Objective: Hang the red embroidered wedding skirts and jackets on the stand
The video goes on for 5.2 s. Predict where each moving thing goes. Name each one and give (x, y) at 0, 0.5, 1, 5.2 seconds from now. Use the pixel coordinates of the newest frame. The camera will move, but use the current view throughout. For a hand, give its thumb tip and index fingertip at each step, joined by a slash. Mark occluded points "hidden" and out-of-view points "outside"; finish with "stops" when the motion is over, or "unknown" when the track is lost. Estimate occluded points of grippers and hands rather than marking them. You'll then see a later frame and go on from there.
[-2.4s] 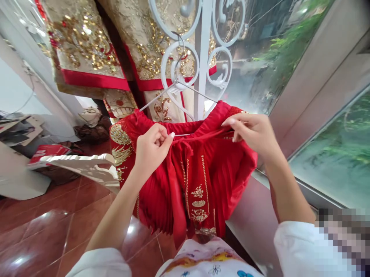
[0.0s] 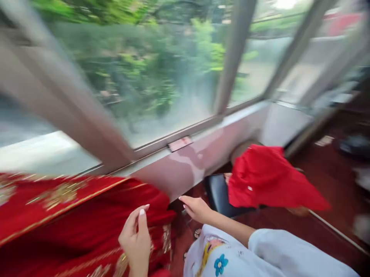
red jacket with gold embroidery: (269, 181) (292, 173) (289, 166) hidden
right hand: (186, 206)/(178, 200) (301, 171)/(294, 165) (279, 150)/(274, 150) unknown

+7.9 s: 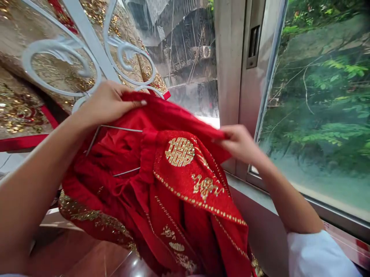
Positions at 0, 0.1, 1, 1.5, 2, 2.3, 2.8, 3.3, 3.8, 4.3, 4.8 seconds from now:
red jacket with gold embroidery: (153, 123) (159, 108) (143, 151) (144, 159) (130, 171) (129, 171) (156, 190) (165, 183) (155, 188) (151, 189) (145, 185)
left hand: (147, 103)/(145, 102) (146, 93)/(145, 92) unknown
right hand: (217, 141)/(214, 144) (229, 125)/(224, 125) (211, 151)/(197, 142) (192, 134)/(189, 116) (189, 136)/(188, 140) (200, 150)/(202, 158) (197, 173)/(199, 169) (183, 150)/(185, 146) (207, 150)/(210, 151) (186, 145)/(184, 127) (191, 155)/(188, 143)

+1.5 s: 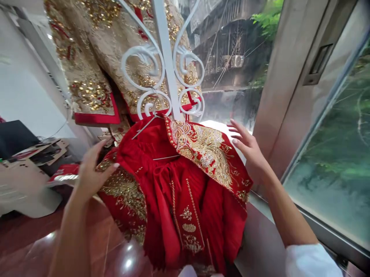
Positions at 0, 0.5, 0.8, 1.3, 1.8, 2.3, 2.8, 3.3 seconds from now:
red jacket with gold embroidery: (179, 154) (168, 161) (167, 161) (191, 184) (198, 180) (198, 182) (186, 182) (180, 177)
left hand: (121, 166)/(112, 142) (126, 129)/(115, 139) (118, 142)/(114, 156) (180, 146)/(177, 128) (201, 149)/(208, 143) (185, 152)/(179, 159) (189, 132)/(183, 134) (171, 155)/(168, 165)
right hand: (232, 141)/(231, 123) (227, 142)/(222, 145) (233, 158)/(231, 166) (230, 179)/(228, 176) (215, 154)/(216, 150) (248, 160)/(248, 161) (224, 149)/(223, 133) (226, 160)/(222, 148)

